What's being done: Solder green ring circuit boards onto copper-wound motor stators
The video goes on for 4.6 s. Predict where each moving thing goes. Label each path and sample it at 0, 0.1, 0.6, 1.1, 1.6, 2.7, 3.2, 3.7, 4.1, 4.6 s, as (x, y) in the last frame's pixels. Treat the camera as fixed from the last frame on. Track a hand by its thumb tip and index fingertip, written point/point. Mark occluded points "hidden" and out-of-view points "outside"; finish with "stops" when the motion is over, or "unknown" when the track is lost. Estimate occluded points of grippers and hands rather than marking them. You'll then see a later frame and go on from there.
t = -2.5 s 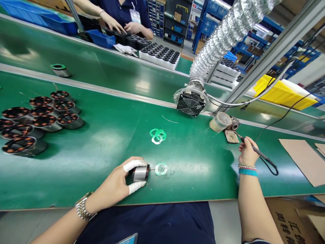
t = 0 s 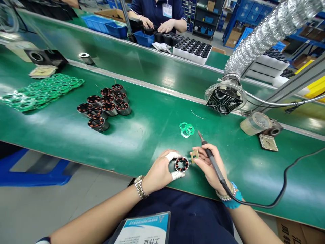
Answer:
soldering iron: (214, 163) (206, 163) (196, 165) (202, 163) (203, 160) (199, 158) (208, 166) (197, 171) (193, 172) (212, 178)
green ring circuit board: (194, 157) (190, 156) (182, 164) (182, 164) (182, 165) (184, 165) (184, 166) (182, 165) stops
left hand: (184, 174)/(183, 160) (184, 174)/(182, 159) (182, 174)/(179, 157) (178, 173)/(182, 167) (176, 173)/(180, 168) (176, 173)/(179, 168) (171, 171)/(170, 160) (178, 161)/(180, 161) (177, 160)/(176, 161) (177, 160)/(175, 161)
right hand: (195, 161)/(202, 149) (189, 163)/(194, 150) (180, 174)/(180, 158) (187, 170)/(187, 154) (190, 163)/(193, 151) (189, 163)/(186, 149) (193, 164)/(194, 153) (184, 172)/(184, 159) (183, 169)/(178, 162) (200, 173)/(195, 165)

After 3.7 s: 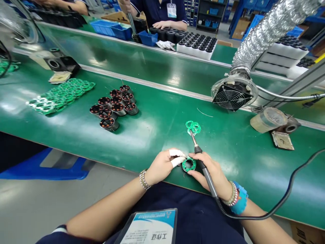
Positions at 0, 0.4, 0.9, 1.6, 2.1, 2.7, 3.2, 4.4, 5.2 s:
soldering iron: (205, 170) (201, 171) (222, 178) (222, 177) (204, 168) (206, 176) (200, 178) (215, 175) (203, 177)
left hand: (185, 159)/(187, 160) (185, 159)/(184, 159) (184, 159)/(183, 160) (184, 158)/(182, 160) (182, 162)/(184, 160) (187, 163)/(184, 162) (186, 164)/(183, 165) (185, 162)/(183, 165) (190, 169)/(186, 170)
right hand: (191, 171)/(191, 158) (190, 168)/(185, 161) (208, 173)/(202, 165) (209, 172)/(202, 167) (192, 169)/(188, 158) (192, 170)/(191, 159) (191, 171)/(184, 166) (202, 171)/(197, 163) (194, 175)/(189, 168)

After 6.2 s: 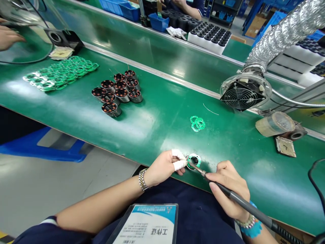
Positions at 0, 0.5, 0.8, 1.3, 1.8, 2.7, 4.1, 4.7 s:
soldering iron: (230, 194) (220, 178) (210, 172) (211, 169) (210, 169) (209, 170) (211, 168) (208, 170)
left hand: (188, 163)/(186, 163) (188, 163)/(185, 164) (188, 164)/(186, 163) (187, 163)/(186, 158) (185, 161)/(185, 167) (186, 162)/(183, 165) (179, 162)/(184, 158) (185, 159)/(181, 164)
right hand: (213, 184)/(206, 179) (206, 172)/(205, 161) (195, 169)/(198, 158) (195, 167)/(198, 155) (196, 166)/(198, 155) (196, 166)/(197, 156) (194, 169)/(196, 155) (194, 169)/(195, 157)

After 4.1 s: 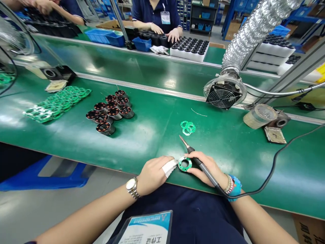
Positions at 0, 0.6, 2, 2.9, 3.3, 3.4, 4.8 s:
soldering iron: (203, 167) (200, 169) (209, 170) (201, 173) (200, 173) (200, 173) (200, 139)
copper-wound motor stator: (185, 165) (182, 163) (184, 164) (183, 162) (183, 162) (183, 162) (174, 90)
green ring circuit board: (185, 163) (182, 161) (185, 163) (183, 161) (183, 161) (183, 161) (174, 87)
left hand: (173, 167)/(177, 163) (178, 162)/(176, 168) (179, 165)/(179, 167) (179, 161)/(177, 168) (176, 162)/(178, 164) (177, 163)/(178, 164) (179, 106)/(174, 98)
right hand: (188, 170)/(187, 157) (188, 170)/(186, 159) (192, 170)/(191, 156) (188, 170)/(186, 162) (188, 170)/(186, 163) (188, 170)/(186, 163) (193, 139)/(192, 131)

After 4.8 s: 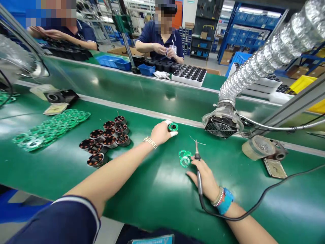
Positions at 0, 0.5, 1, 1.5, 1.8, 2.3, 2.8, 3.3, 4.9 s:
soldering iron: (199, 175) (194, 169) (194, 176) (202, 210) (198, 215) (201, 220) (224, 220) (225, 223) hidden
copper-wound motor stator: (173, 129) (176, 108) (154, 129) stops
green ring circuit board: (173, 127) (176, 105) (155, 124) stops
copper-wound motor stator: (123, 140) (123, 140) (124, 143) (168, 198) (169, 197) (173, 214) (175, 210) stops
green ring circuit board: (185, 162) (187, 162) (186, 166) (194, 197) (189, 202) (191, 205) (192, 201) stops
left hand: (178, 134)/(173, 126) (182, 116)/(176, 109) (132, 144)/(128, 139) (163, 212)/(170, 189) (170, 213)/(172, 188) (173, 223)/(178, 206) (174, 219)/(180, 203) (175, 217)/(180, 203) (175, 216)/(180, 205)
right hand: (190, 173)/(190, 165) (187, 167)/(185, 159) (185, 174)/(186, 165) (190, 208)/(192, 199) (186, 208)/(184, 203) (191, 210)/(188, 206) (211, 215)/(207, 211) (209, 216)/(203, 214) unknown

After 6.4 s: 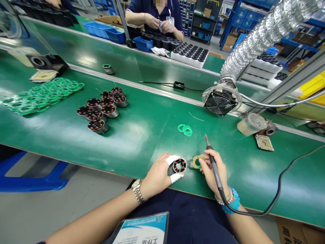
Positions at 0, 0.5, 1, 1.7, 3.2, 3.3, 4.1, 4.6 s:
soldering iron: (214, 167) (216, 164) (215, 166) (194, 163) (200, 160) (202, 160) (199, 171) (191, 172)
green ring circuit board: (198, 162) (197, 160) (195, 155) (181, 163) (179, 164) (180, 164) (181, 168) (180, 169)
left hand: (183, 174)/(182, 160) (182, 173)/(185, 165) (183, 171)/(186, 166) (179, 172)/(177, 157) (180, 171)/(180, 168) (180, 171)/(180, 168) (167, 170)/(173, 165) (180, 168)/(176, 167)
right hand: (201, 160)/(204, 153) (199, 168)/(205, 151) (197, 159)/(204, 147) (180, 171)/(179, 155) (188, 159)/(186, 148) (189, 161)/(188, 148) (187, 174)/(186, 160) (183, 168)/(177, 163)

